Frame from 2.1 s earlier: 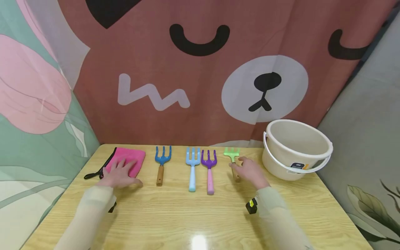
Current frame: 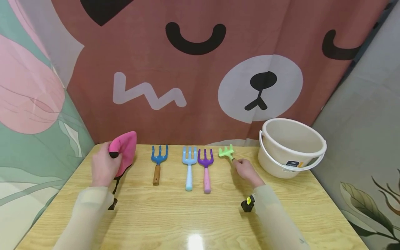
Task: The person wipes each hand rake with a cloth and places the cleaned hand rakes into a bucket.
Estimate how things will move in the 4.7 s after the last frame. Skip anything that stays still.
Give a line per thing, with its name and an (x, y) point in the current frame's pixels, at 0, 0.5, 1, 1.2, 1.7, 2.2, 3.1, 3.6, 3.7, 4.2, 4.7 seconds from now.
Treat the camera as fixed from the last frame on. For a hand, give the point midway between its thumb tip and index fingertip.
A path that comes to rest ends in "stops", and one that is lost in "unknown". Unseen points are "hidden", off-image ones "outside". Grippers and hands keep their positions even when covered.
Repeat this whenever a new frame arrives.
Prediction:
pink cloth with black trim: (124, 151) (133, 147) (147, 143) (155, 142) (183, 150) (181, 148) (182, 147) (183, 154) (183, 155) (182, 152) (190, 150)
green hand rake with wooden handle: (233, 159) (228, 157) (217, 154) (211, 155) (198, 162) (204, 165) (204, 167) (206, 169) (206, 169) (205, 171) (210, 172)
left hand: (118, 148) (127, 142) (140, 138) (148, 138) (184, 154) (190, 165) (193, 160) (189, 169) (189, 170) (191, 165) (200, 159)
right hand: (236, 164) (232, 161) (221, 159) (215, 160) (202, 166) (200, 164) (202, 166) (206, 168) stops

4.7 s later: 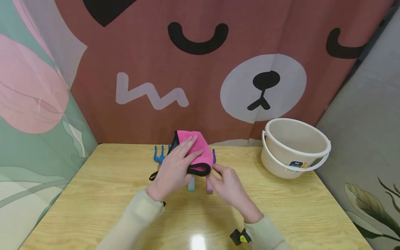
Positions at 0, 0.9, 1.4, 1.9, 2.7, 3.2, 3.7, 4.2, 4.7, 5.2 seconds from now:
pink cloth with black trim: (192, 150) (189, 155) (188, 153) (191, 150) (189, 154) (191, 153) (190, 150) (165, 141) (178, 149) (184, 154)
green hand rake with wooden handle: (212, 172) (212, 164) (208, 172) (213, 169) (211, 168) (207, 172) (201, 168) stops
left hand: (202, 159) (190, 165) (192, 163) (198, 162) (196, 166) (194, 159) (190, 155) (160, 144) (174, 153) (186, 154)

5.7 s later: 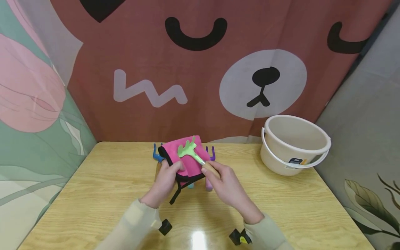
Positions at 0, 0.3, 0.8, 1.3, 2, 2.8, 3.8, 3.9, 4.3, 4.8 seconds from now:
pink cloth with black trim: (186, 160) (192, 163) (187, 160) (177, 146) (180, 146) (185, 157) (179, 137) (179, 137) (176, 141) (186, 153)
left hand: (188, 164) (193, 175) (181, 149) (173, 140) (179, 147) (181, 148) (184, 151) (179, 152) (178, 149) (184, 153)

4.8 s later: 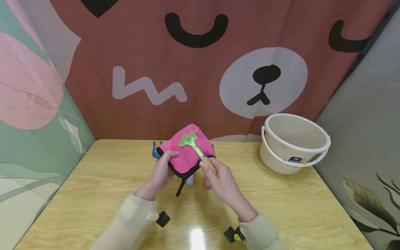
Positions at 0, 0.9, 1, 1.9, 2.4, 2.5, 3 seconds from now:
pink cloth with black trim: (186, 151) (171, 141) (165, 137) (156, 140) (152, 141) stops
green hand rake with wooden handle: (201, 155) (198, 162) (200, 167) (238, 144) (255, 136) (259, 135) (285, 130)
left hand: (184, 151) (170, 145) (162, 141) (152, 140) (147, 140) stops
right hand: (204, 168) (201, 173) (203, 175) (243, 154) (261, 145) (265, 143) (292, 137)

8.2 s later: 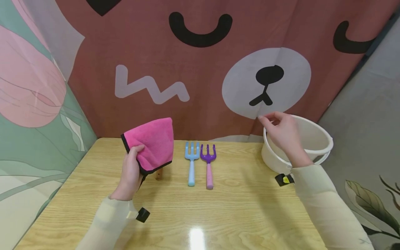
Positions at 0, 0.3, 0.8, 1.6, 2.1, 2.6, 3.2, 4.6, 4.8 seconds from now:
pink cloth with black trim: (151, 144) (151, 145) (153, 144) (154, 146) (154, 146) (153, 146) (153, 146) (153, 142) (162, 140)
purple hand rake with pink handle: (209, 166) (209, 166) (209, 166) (209, 166) (209, 165) (213, 162) (216, 157) (210, 156) (206, 158)
left hand: (147, 143) (147, 143) (149, 143) (151, 146) (150, 145) (150, 145) (150, 144) (155, 141) (163, 147)
right hand: (264, 118) (248, 129) (226, 148) (211, 172) (211, 176) (214, 167) (215, 162) (210, 165) (207, 168)

